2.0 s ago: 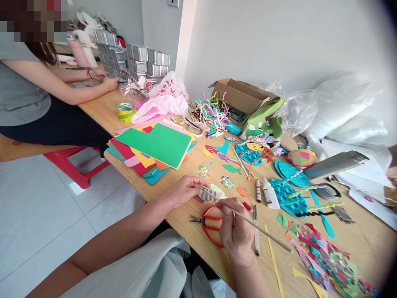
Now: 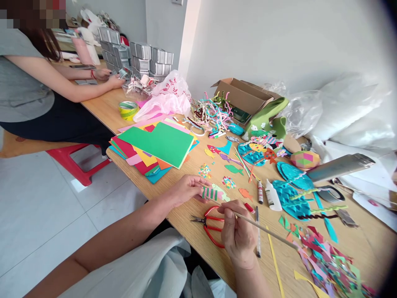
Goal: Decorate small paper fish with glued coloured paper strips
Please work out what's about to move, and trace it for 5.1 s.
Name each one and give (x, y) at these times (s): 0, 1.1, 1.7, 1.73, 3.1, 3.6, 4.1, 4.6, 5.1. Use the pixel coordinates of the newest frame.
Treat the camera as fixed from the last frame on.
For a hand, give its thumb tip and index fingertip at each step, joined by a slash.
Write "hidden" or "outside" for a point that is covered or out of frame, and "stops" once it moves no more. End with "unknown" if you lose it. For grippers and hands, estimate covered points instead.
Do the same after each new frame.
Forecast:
pink paper fish with green stripes: (210, 194) (210, 193) (210, 191) (211, 191) (210, 189) (214, 187) (251, 183) (263, 180) (264, 166)
long wooden stick: (254, 223) (264, 220) (306, 264) (292, 265) (225, 233) stops
yellow paper strip: (275, 261) (275, 261) (275, 261) (275, 261) (275, 261) (342, 289) (268, 212) (274, 195) (278, 180)
left hand: (210, 192)/(213, 187) (211, 193)/(213, 187) (209, 190)/(211, 184) (210, 190)/(211, 183) (210, 189)/(210, 181) (210, 188)/(214, 180) (244, 182)/(249, 174) (255, 178)/(261, 171) (260, 167)/(261, 159)
right hand: (226, 210)/(221, 209) (236, 208)/(232, 206) (280, 228)/(281, 218) (274, 232)/(273, 220) outside outside (270, 217)/(257, 215) (279, 194)/(259, 191) (274, 186)/(266, 192)

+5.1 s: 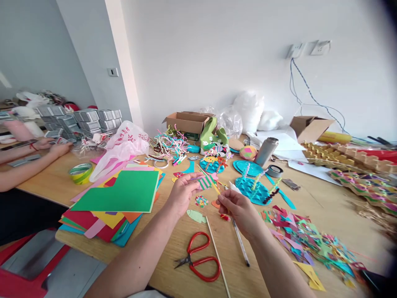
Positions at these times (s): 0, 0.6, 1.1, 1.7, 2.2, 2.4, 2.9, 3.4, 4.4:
pink paper fish with green stripes: (207, 181) (207, 189) (208, 190) (209, 192) stops
yellow paper strip: (216, 190) (208, 194) (207, 196) (207, 197) stops
left hand: (203, 184)/(204, 176) (205, 190)/(205, 185) (207, 192)/(206, 186) (206, 194)/(206, 186) stops
right hand: (218, 195)/(220, 200) (211, 199)/(212, 206) (210, 201)/(211, 209) (210, 201)/(212, 209) (209, 201)/(211, 210) (209, 201)/(211, 210) (208, 202)/(210, 210) (208, 202)/(210, 210) (208, 202)/(206, 211)

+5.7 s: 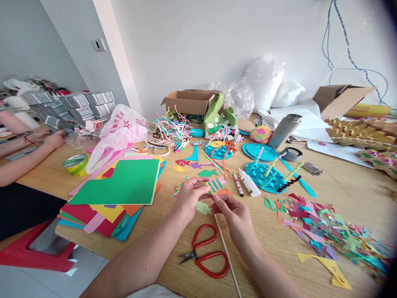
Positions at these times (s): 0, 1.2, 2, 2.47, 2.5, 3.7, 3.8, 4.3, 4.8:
pink paper fish with green stripes: (215, 185) (215, 193) (191, 168) (190, 166) (190, 167) (200, 174) stops
yellow paper strip: (211, 192) (227, 226) (205, 167) (203, 167) (203, 167) (215, 180) (215, 180) (211, 179) (219, 181)
red-handled scissors: (204, 252) (204, 252) (204, 252) (200, 245) (201, 242) (216, 211) stops
left hand: (214, 187)/(210, 181) (218, 200)/(216, 203) (198, 172)/(196, 173) (198, 173)/(196, 174) (198, 173)/(196, 174) (207, 179)/(205, 180) stops
right hand: (214, 196)/(212, 203) (213, 200)/(218, 208) (213, 247)/(212, 239) (210, 245)/(208, 246) (209, 243)/(209, 245) (206, 204)/(206, 218) (205, 204)/(207, 218) (206, 202)/(206, 217) (205, 203)/(210, 218)

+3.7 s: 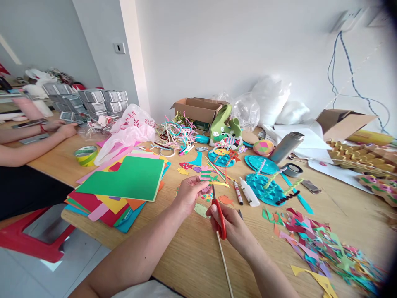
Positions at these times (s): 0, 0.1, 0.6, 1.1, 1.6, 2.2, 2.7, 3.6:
right hand: (209, 204)/(207, 219) (208, 205)/(208, 219) (209, 203)/(207, 219) (208, 204)/(210, 219) (209, 203)/(211, 220) (208, 204)/(211, 219) (208, 203)/(211, 220) (208, 204)/(215, 221)

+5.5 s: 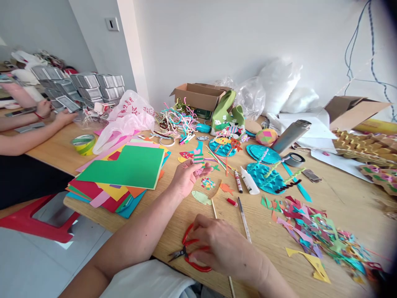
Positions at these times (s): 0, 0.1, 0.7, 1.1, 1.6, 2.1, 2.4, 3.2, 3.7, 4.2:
pink paper fish with green stripes: (198, 160) (199, 160) (205, 163) (211, 173) (214, 179) (216, 180) (218, 180) (219, 182) stops
yellow paper strip: (215, 190) (215, 190) (217, 186) (236, 192) (223, 186) (221, 189) stops
left hand: (205, 165)/(205, 163) (205, 165)/(205, 163) (210, 169)/(209, 171) (218, 181)/(212, 183) (220, 185)/(216, 181) (218, 182)/(215, 183) (218, 181)/(215, 183) (220, 183)/(218, 184) stops
right hand: (192, 254)/(192, 250) (197, 232)/(195, 232) (223, 188)/(218, 188) (233, 184)/(234, 187) (224, 186)/(224, 191) (220, 188)/(218, 191) stops

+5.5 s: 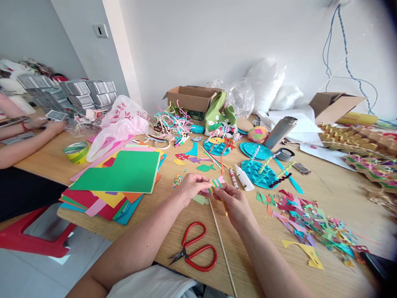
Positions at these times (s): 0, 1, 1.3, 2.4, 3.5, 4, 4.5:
pink paper fish with green stripes: (215, 185) (209, 175) (197, 168) (192, 161) (198, 165) (200, 166) (201, 169)
yellow paper strip: (218, 190) (215, 185) (211, 174) (206, 164) (211, 168) (214, 170) (218, 173)
red-handled scissors: (194, 249) (194, 249) (191, 253) (206, 204) (210, 196) stops
left hand: (217, 185)/(214, 186) (212, 180)/(208, 180) (202, 169)/(199, 169) (196, 163)/(192, 166) (203, 167)/(200, 169) (203, 168)/(201, 169) (204, 170)/(201, 171)
right hand: (213, 187)/(216, 193) (218, 184)/(222, 183) (189, 258)/(192, 244) (201, 200)/(201, 206) (209, 189)/(203, 198) stops

